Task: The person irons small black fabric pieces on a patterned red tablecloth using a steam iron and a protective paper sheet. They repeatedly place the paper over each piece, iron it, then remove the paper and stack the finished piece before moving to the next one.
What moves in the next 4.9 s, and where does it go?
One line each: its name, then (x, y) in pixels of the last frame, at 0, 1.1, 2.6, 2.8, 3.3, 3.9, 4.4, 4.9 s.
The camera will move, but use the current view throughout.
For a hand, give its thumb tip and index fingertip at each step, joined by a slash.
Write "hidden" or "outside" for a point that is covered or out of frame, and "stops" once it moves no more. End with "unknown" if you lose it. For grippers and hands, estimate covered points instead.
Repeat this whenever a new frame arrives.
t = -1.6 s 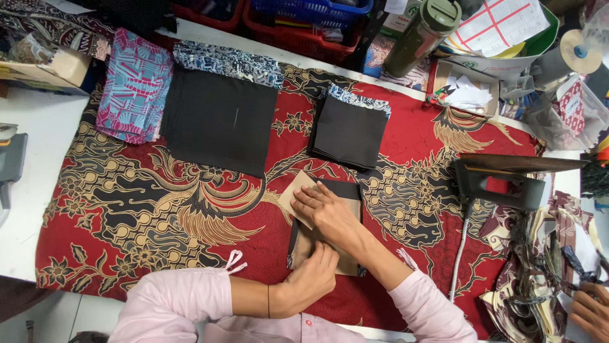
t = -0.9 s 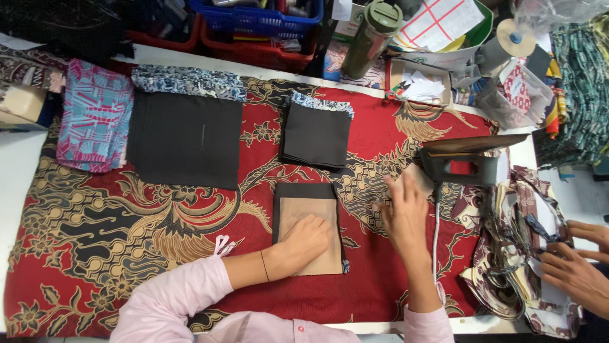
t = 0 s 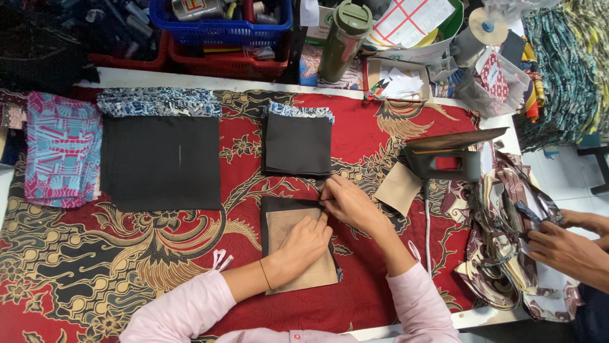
steam iron: (447, 155) (447, 155) (358, 211) (358, 211) (354, 215) stops
large stained brown paper sheet: (301, 249) (304, 253) (301, 253) (303, 252) (287, 256) (290, 256) (288, 255) (284, 255)
black fabric piece with patterned trim: (293, 207) (297, 217) (288, 217) (287, 216) (271, 217) stops
left hand: (319, 240)/(322, 229) (317, 250)/(324, 230) (312, 255)/(319, 233) (297, 261)/(300, 254) (261, 240)/(257, 223) stops
right hand: (325, 202)/(328, 196) (373, 212)/(385, 202) (338, 213)/(354, 199) (339, 214)/(353, 189) (281, 234)/(276, 218) (272, 205)/(272, 200) (266, 208)/(267, 203) (266, 215)/(262, 204)

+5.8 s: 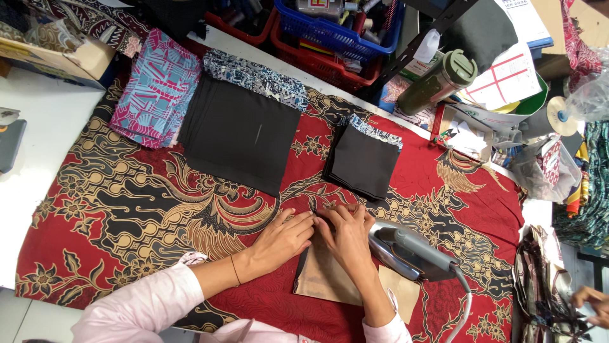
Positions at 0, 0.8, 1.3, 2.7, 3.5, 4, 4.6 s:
steam iron: (411, 251) (411, 251) (411, 251) (359, 222) (361, 232) (365, 242) (488, 237)
black fabric piece with patterned trim: (318, 220) (319, 222) (328, 227) (311, 251) (312, 259) (343, 236) (343, 236)
left hand: (308, 243)/(312, 228) (307, 246)/(304, 230) (306, 245)/(311, 222) (309, 246)/(305, 236) (307, 249)/(302, 233) (309, 274)/(306, 270) (307, 274)/(309, 269)
right hand: (319, 221)/(321, 212) (318, 233)/(316, 222) (315, 247)/(312, 230) (336, 230)/(359, 221) (332, 243)/(356, 233) (339, 249)/(361, 233) (467, 254)/(480, 252)

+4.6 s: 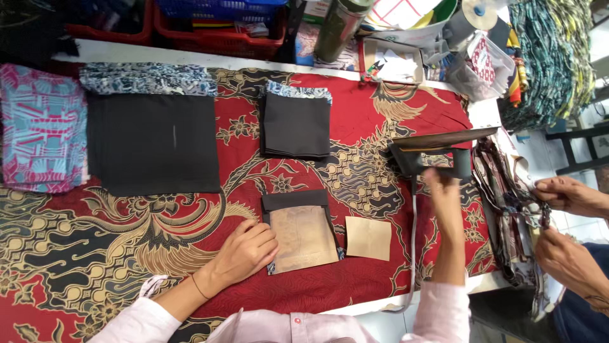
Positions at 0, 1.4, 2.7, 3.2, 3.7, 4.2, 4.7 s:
small tan paper: (368, 238) (304, 208) (352, 180) (381, 168) (381, 168) hidden hidden
large stained brown paper sheet: (304, 238) (304, 238) (304, 238) (299, 243) (361, 193) (360, 167) (360, 167)
black fabric piece with patterned trim: (296, 200) (296, 200) (296, 200) (301, 207) (303, 237) stops
left hand: (274, 250)/(274, 245) (273, 252)/(269, 248) (272, 248)/(270, 239) (263, 225)/(268, 209) (263, 224)/(269, 209) (260, 273)/(263, 265) (262, 278)/(270, 270)
right hand: (424, 176)/(437, 170) (322, 230)/(296, 203) (367, 196)/(355, 173) (323, 272)/(315, 254) (396, 221)/(394, 219) (343, 256)/(344, 246) (327, 277)/(328, 254)

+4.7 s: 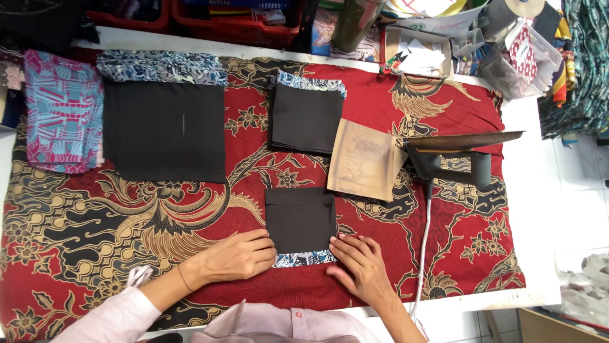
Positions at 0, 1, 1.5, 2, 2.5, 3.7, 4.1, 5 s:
large stained brown paper sheet: (364, 160) (364, 160) (364, 160) (357, 144) (372, 167) (361, 159) stops
black fabric piece with patterned trim: (301, 226) (307, 101) (304, 94) (306, 100) (306, 103) stops
black fabric piece with patterned trim: (166, 120) (166, 120) (166, 120) (166, 120) (166, 120) (166, 120) (166, 120) (154, 102)
left hand: (262, 264)/(271, 256) (283, 62)/(283, 67) (285, 60)/(274, 60) (323, 127)/(326, 80) (331, 132)/(335, 84) (299, 93)/(295, 56) (191, 53)/(196, 48) (186, 50)/(182, 46)
right hand: (328, 269)/(332, 246) (342, 73)/(341, 75) (337, 76)/(343, 75) (324, 155)/(360, 123) (331, 190)/(372, 150) (316, 95)/(336, 56) (381, 181)/(390, 162) (436, 165)/(465, 163)

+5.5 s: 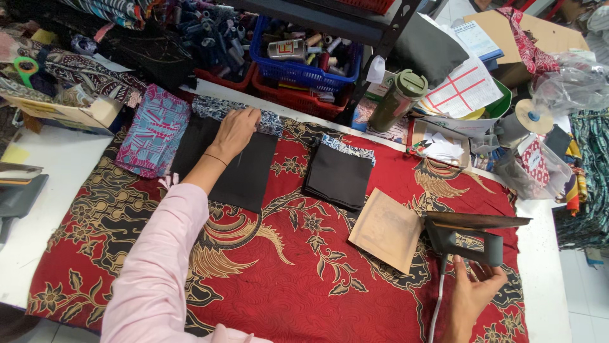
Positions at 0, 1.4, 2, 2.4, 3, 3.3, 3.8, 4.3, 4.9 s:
steam iron: (469, 236) (352, 289) (485, 281) (493, 273) stops
large stained brown paper sheet: (385, 230) (385, 230) (385, 230) (385, 230) (405, 232) (400, 239) (317, 277) (319, 283) (321, 284)
black fabric piece with patterned trim: (229, 155) (309, 271) (313, 267) (313, 244) (322, 271) (322, 281) (322, 283) (323, 289) (323, 290)
left hand: (254, 124)/(255, 120) (313, 227)/(305, 223) (307, 235)/(304, 223) (329, 228)/(328, 219) (323, 315)/(322, 311) (327, 334)/(326, 321) (286, 296)/(300, 243) (286, 305)/(300, 251) (284, 319)/(304, 252)
right hand: (457, 257)/(488, 259) (337, 279)/(362, 277) (501, 277)/(504, 279) (459, 305)/(488, 311) (423, 275)/(423, 260) (420, 298)/(422, 279) (337, 333)/(333, 313) (343, 332)/(344, 314) (343, 337)/(346, 317)

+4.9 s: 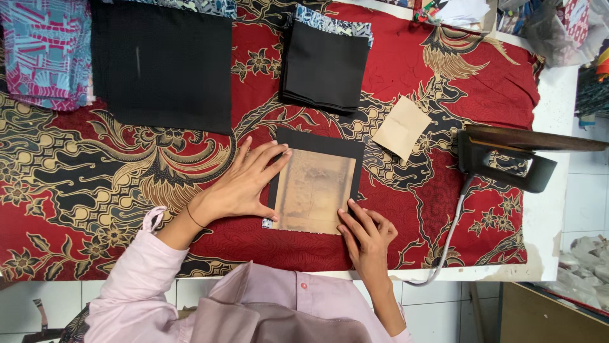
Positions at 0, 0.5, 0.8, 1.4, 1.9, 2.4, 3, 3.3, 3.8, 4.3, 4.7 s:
steam iron: (514, 155) (514, 155) (514, 155) (514, 155) (514, 155) (520, 156) (375, 242) (372, 245) (366, 236) (363, 197) (360, 197)
left hand: (276, 222)/(289, 151) (277, 225)/(287, 156) (278, 225)/(288, 156) (322, 217)/(335, 202) (335, 222)/(354, 214) (326, 220)/(350, 213) (327, 220)/(344, 212) (323, 222)/(339, 215) (319, 219)/(336, 200) (314, 217)/(332, 176) (313, 214)/(333, 178)
right hand: (340, 228)/(342, 210) (340, 231)/(342, 213) (339, 231)/(342, 214) (345, 231)/(369, 210) (344, 244)/(349, 230) (485, 172)/(524, 171) (384, 233)/(401, 241) (383, 237)/(398, 250) (375, 229)/(394, 239) (371, 185)/(392, 193) (368, 184)/(391, 190)

